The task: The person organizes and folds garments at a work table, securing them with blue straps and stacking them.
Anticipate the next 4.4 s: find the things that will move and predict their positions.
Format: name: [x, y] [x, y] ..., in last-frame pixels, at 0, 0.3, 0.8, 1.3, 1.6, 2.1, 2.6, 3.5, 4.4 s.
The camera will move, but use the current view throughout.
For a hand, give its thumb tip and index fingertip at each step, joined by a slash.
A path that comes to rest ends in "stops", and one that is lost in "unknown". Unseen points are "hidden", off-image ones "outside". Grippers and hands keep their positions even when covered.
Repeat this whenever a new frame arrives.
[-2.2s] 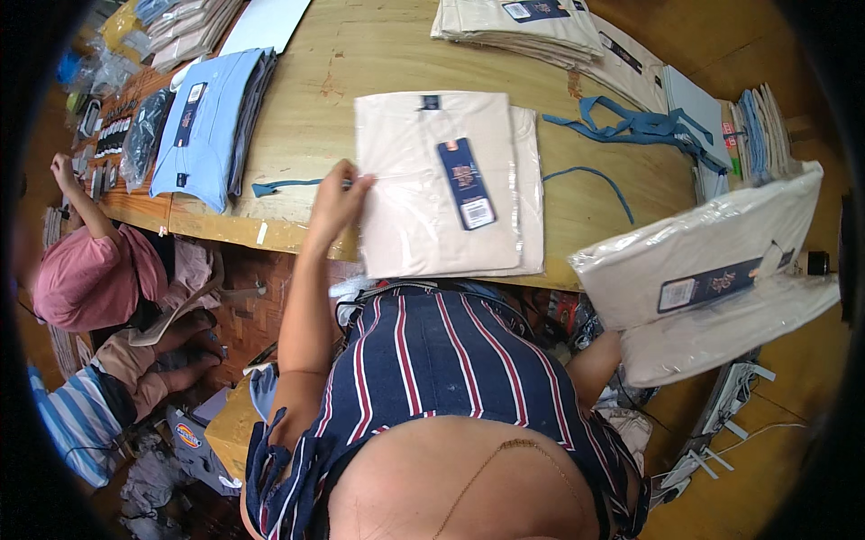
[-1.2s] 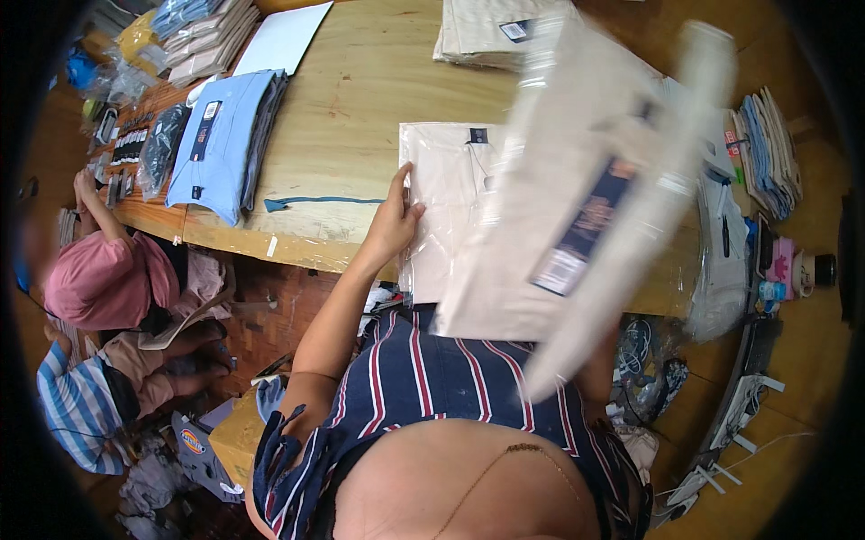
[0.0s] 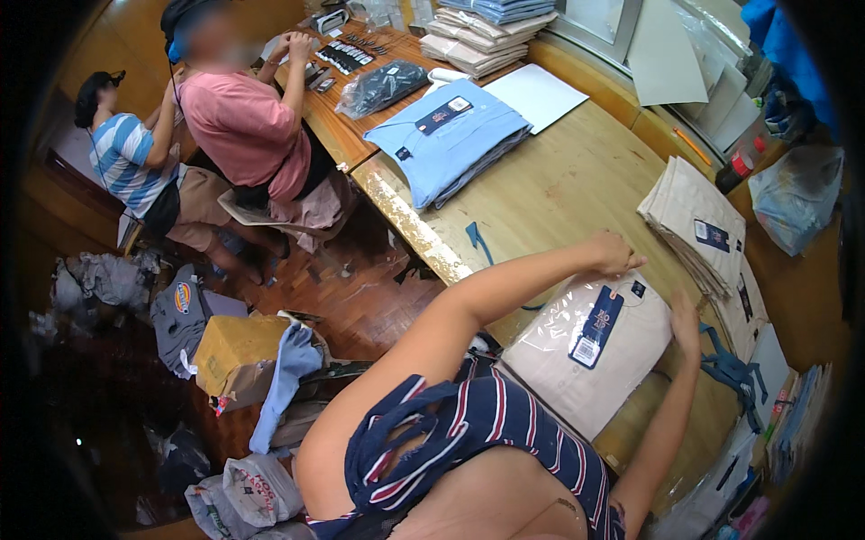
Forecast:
stack of bagged cream shirts: [587, 359] [582, 355] [584, 347] [597, 342] [590, 349] stops
bagged cream shirt: [743, 305] [743, 305] [743, 305] [743, 305] [743, 305] [745, 305] [761, 374] [593, 348] [593, 348]
blue fabric strap: [482, 247] [482, 247] [482, 247] [482, 247] [482, 247] [482, 247] [482, 247] [482, 247] [651, 394]
left hand: [642, 265]/[624, 262] [635, 278]/[622, 272] [618, 276]/[604, 275] [609, 286]/[598, 284] [619, 278]/[605, 272] [534, 280]/[536, 261] [555, 277]/[562, 277] [472, 259]/[453, 248] [646, 255]/[654, 257]
right hand: [673, 293]/[677, 284] [647, 282]/[648, 298] [635, 295]/[630, 305] [629, 303]/[627, 314] [654, 296]/[649, 297] [752, 305]/[748, 309] [808, 336]/[809, 299] [662, 393]/[658, 400] [656, 404]/[666, 397]

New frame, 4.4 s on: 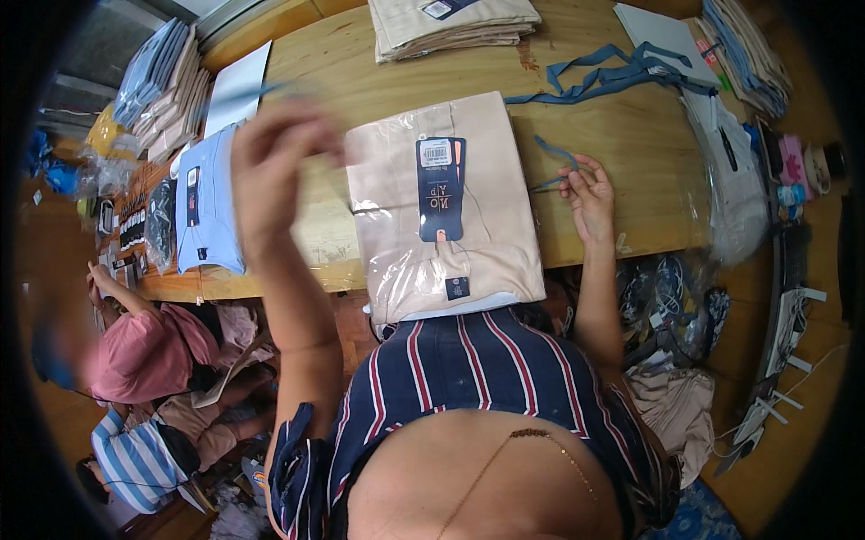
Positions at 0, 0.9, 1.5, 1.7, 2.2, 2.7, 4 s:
blue fabric strap: [551, 175] [513, 167] [531, 214] [485, 213] [466, 190] [423, 203] [456, 167]
left hand: [315, 129]/[324, 118] [541, 188]/[532, 190] [525, 212]/[533, 206] [509, 204]/[525, 197] [440, 178]/[437, 185] [392, 195]/[401, 201] [407, 197]/[392, 199]
right hand: [573, 173]/[575, 157] [549, 173]/[546, 165] [553, 169]/[540, 144] [524, 187]/[516, 177] [560, 186]/[549, 195] [479, 215]/[492, 216] [540, 132]/[524, 148]

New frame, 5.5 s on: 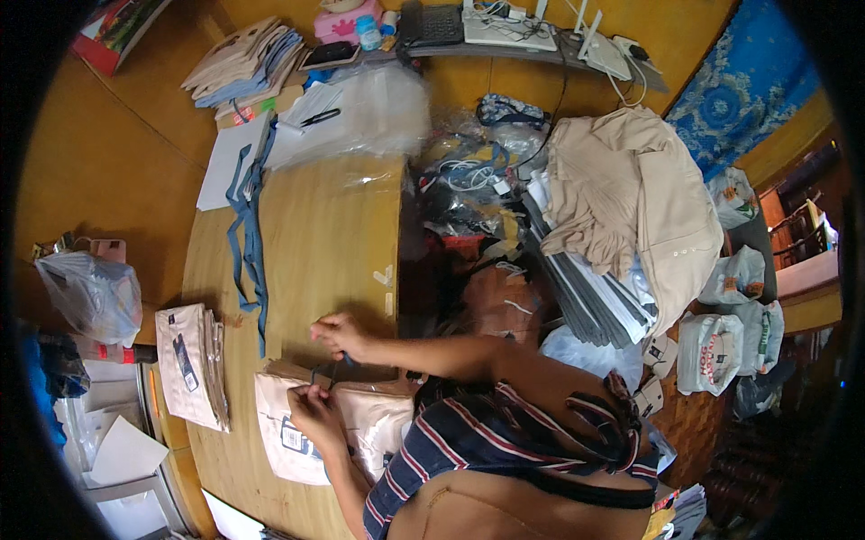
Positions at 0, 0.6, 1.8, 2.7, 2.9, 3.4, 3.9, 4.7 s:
stack of bagged cream shirts: [338, 421] [338, 421] [338, 421] [292, 415] [275, 402] [266, 449] [278, 367] [295, 354]
bagged cream shirt: [333, 432] [333, 432] [333, 432] [301, 429] [306, 424] [282, 471] [272, 370] [288, 353]
blue fabric strap: [327, 375] [314, 380] [353, 354] [322, 418] [336, 417] [320, 446] [280, 359] [297, 355]
left hand: [315, 387]/[315, 394] [324, 379]/[326, 387] [347, 387]/[346, 380] [304, 461]/[280, 462] [317, 485]/[274, 469] [311, 513]/[244, 506] outside/[166, 486] [334, 360]/[334, 277]
right hand: [313, 326]/[316, 339] [346, 378]/[343, 379] [341, 363]/[337, 362] [323, 381]/[303, 355] [349, 377]/[303, 338] [314, 422]/[228, 391] [260, 295]/[263, 283] [326, 299]/[321, 277]

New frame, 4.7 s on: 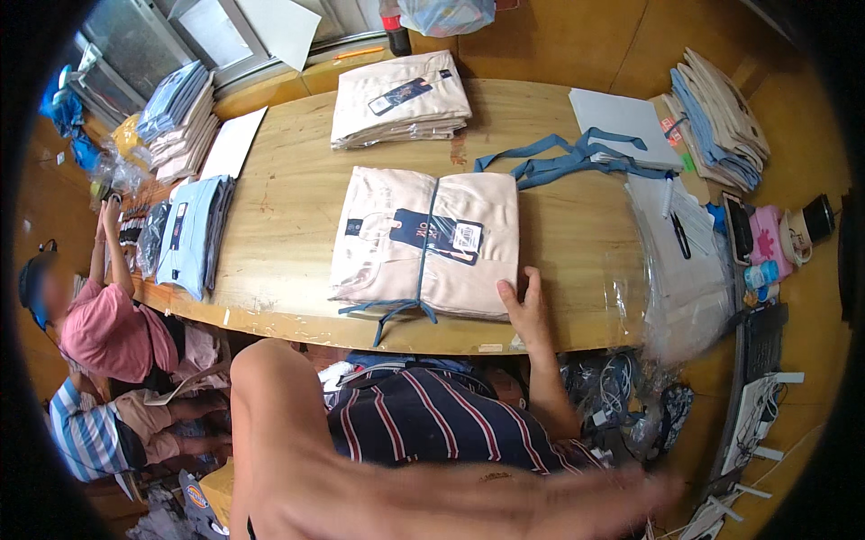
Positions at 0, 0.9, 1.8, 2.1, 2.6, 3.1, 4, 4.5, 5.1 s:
stack of bagged cream shirts: [427, 243] [427, 282] [426, 271] [435, 254] [426, 262] [420, 313] outside hidden hidden
bagged cream shirt: [427, 240] [426, 277] [425, 287] [433, 275] [422, 277] [416, 302] outside hidden hidden
blue fabric strap: [426, 247] [425, 284] [429, 283] [437, 268] [427, 273] [403, 297] outside hidden hidden
left hand: outside/[536, 481] [335, 258]/[363, 269] [410, 236]/[402, 237] [417, 233]/[408, 232] [393, 213]/[390, 196] [346, 230]/[360, 216] outside [406, 474]/[435, 459] [327, 121]/[327, 138]
right hand: [493, 284]/[515, 268] [506, 273]/[510, 241] [432, 235]/[446, 247] [441, 233]/[456, 243] [449, 216]/[458, 215] [480, 336]/[500, 317] outside outside [524, 520]/[538, 522]

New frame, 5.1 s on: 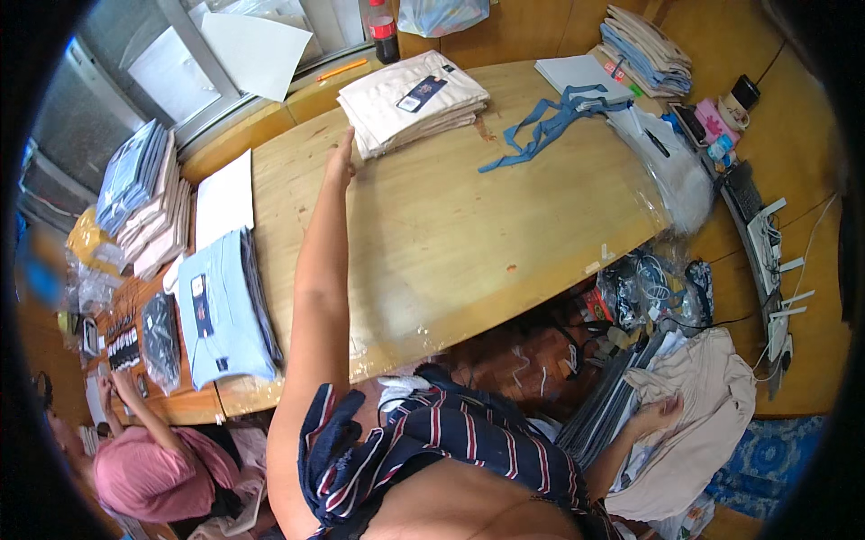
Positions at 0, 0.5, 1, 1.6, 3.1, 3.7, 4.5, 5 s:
stack of bagged cream button shirts: [412, 103] [424, 145] [466, 228] [457, 210] [476, 178] [461, 262] [508, 236] [508, 236]
blue fabric strap: [520, 157] [520, 157] [520, 157] [520, 157] [520, 157] [520, 157] [507, 218] [363, 256]
left hand: [357, 131]/[348, 153] [434, 186]/[429, 189] [522, 298]/[529, 302] [374, 248]/[366, 255] [448, 261]/[436, 246] [437, 293]/[412, 285] [410, 246]/[411, 266] [357, 227]/[370, 228]
right hand: [665, 405]/[677, 399] [504, 179]/[508, 179] [540, 187]/[536, 168] [523, 184]/[518, 170] [530, 227]/[526, 190] [521, 218]/[517, 211] [582, 171]/[577, 177] [474, 177]/[463, 183]

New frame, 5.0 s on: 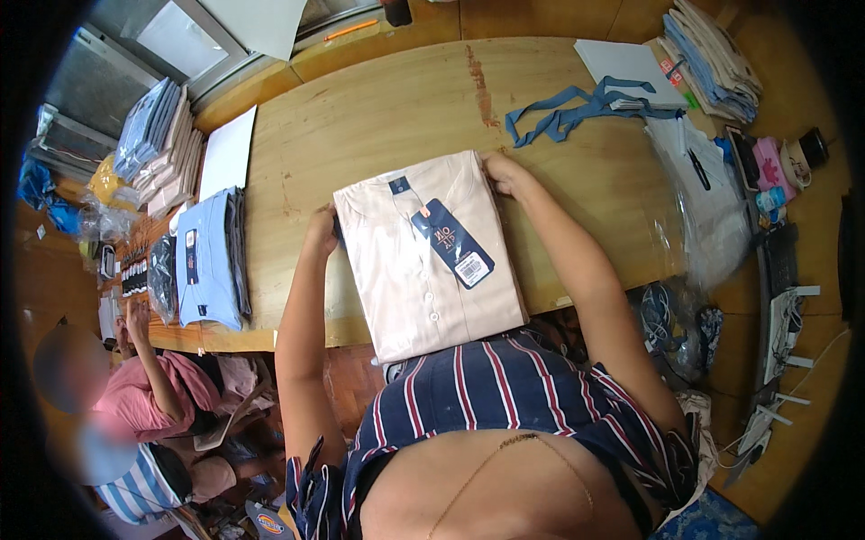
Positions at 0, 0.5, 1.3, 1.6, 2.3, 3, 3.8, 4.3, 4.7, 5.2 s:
blue fabric strap: [338, 229] [337, 287] [490, 209] [441, 250] [501, 234] [435, 246] [442, 238] [419, 236] [439, 237] [435, 246]
left hand: [335, 200]/[349, 201] [318, 299]/[320, 311] [462, 220]/[487, 205] [514, 246]/[513, 232] [514, 245]/[513, 244] [505, 275]/[510, 269] [474, 270]/[491, 263] [480, 258]/[479, 257] [521, 245]/[524, 228] [503, 241]/[506, 221]
right hand: [466, 163]/[455, 167] [524, 230]/[525, 235] [497, 224]/[490, 219] [544, 239]/[537, 247] [540, 276]/[538, 275] [529, 245]/[521, 240] [561, 237]/[551, 251] [518, 253]/[524, 256] [514, 252]/[520, 248] [547, 230]/[552, 221]

